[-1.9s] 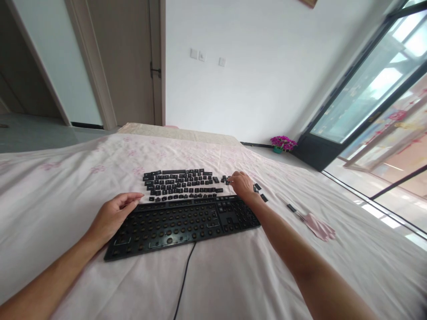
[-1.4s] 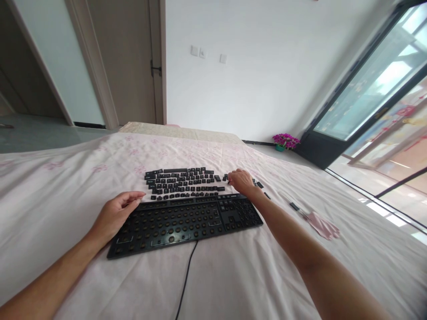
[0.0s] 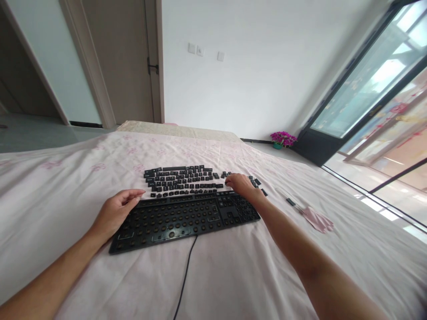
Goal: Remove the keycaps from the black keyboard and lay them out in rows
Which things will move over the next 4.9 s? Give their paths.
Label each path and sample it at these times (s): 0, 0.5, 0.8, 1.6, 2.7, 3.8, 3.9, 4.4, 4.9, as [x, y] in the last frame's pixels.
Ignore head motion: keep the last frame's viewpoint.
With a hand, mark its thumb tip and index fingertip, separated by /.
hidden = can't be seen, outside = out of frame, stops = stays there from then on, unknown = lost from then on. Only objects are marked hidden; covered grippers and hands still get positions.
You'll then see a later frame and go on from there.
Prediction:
small black keycap: [228, 183] [226, 202] stops
right hand: [228, 184]/[226, 184] [228, 202]/[225, 202] [228, 202]/[227, 206] [227, 203]/[228, 208] [231, 209]/[224, 203] [238, 179]/[236, 177] [236, 178]/[234, 176] [233, 182]/[230, 179] [232, 182]/[230, 181]

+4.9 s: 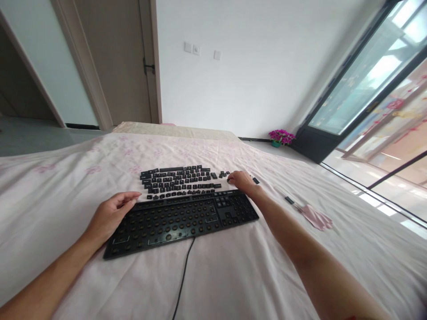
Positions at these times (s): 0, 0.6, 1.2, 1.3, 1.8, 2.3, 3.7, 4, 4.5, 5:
small black keycap: [230, 180] [229, 201] stops
small black keycap: [221, 176] [221, 176] [221, 176] [221, 176] [221, 176] [221, 176] [221, 176] [222, 175] [230, 183] [230, 184]
right hand: [230, 181]/[228, 180] [231, 202]/[227, 202] [231, 204]/[229, 205] [231, 205]/[229, 205] [232, 204]/[229, 206] [233, 208]/[228, 204] unknown

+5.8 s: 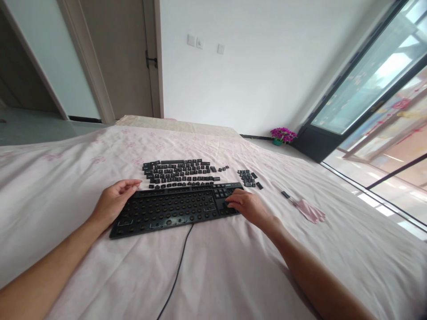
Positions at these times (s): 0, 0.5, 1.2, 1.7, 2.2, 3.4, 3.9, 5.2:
small black keycap: [220, 170] [220, 170] [220, 170] [220, 170] [220, 170] [224, 175] [224, 175] [223, 211]
right hand: [229, 203]/[226, 203] [228, 205]/[225, 206] [228, 205]/[228, 210] [233, 213]/[223, 207] [235, 178]/[231, 177] [226, 176]/[223, 174] [225, 177]/[222, 175] [225, 211]/[222, 212]

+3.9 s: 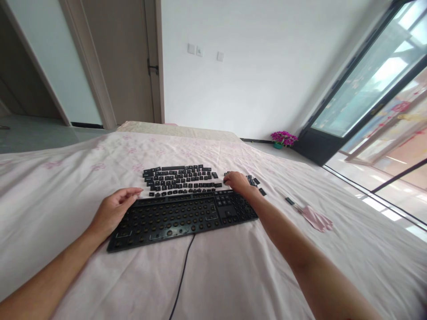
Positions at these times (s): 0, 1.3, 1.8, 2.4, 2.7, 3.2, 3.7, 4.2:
small black keycap: [225, 181] [226, 220] stops
small black keycap: [226, 174] [226, 174] [226, 174] [226, 174] [226, 174] [226, 174] [225, 173] [230, 186]
right hand: [227, 183]/[224, 181] [228, 220]/[224, 221] [228, 221]/[225, 224] [236, 231]/[222, 220] [239, 197]/[229, 191] [228, 173]/[226, 173] [227, 174]/[226, 176] [230, 186]/[227, 185]

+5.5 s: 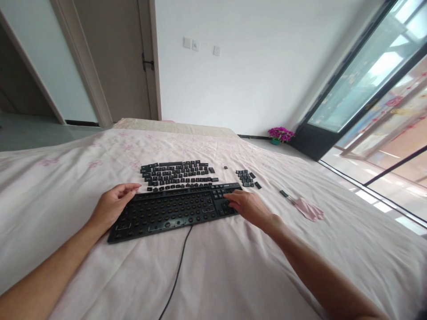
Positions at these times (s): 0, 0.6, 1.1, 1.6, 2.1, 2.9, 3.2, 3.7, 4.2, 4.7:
small black keycap: [228, 201] [227, 204] [226, 210] stops
right hand: [231, 202]/[224, 198] [230, 203]/[227, 203] [229, 210]/[228, 211] [233, 215]/[226, 210] [234, 216]/[226, 208] [229, 212]/[225, 211] [229, 213]/[226, 210] [233, 211]/[227, 211] [234, 213]/[227, 212] [233, 215]/[225, 211]

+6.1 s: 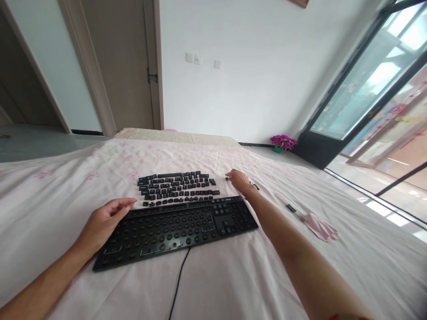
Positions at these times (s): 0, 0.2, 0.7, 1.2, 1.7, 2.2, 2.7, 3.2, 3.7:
small black keycap: [228, 179] [227, 180] [230, 203] [234, 228] stops
left hand: [132, 207]/[134, 201] [133, 207]/[134, 201] [132, 207]/[134, 202] [132, 208]/[134, 202] [132, 208]/[134, 202] [132, 208]/[134, 202] [133, 208]/[134, 202] [126, 201]/[132, 189] [116, 200]/[123, 186]
right hand: [229, 179]/[226, 176] [228, 180]/[226, 178] [233, 203]/[227, 200] [237, 230]/[232, 229] [234, 230]/[234, 234] [236, 232]/[232, 232] [248, 240]/[228, 227] [248, 214]/[246, 202] [243, 216]/[241, 202]

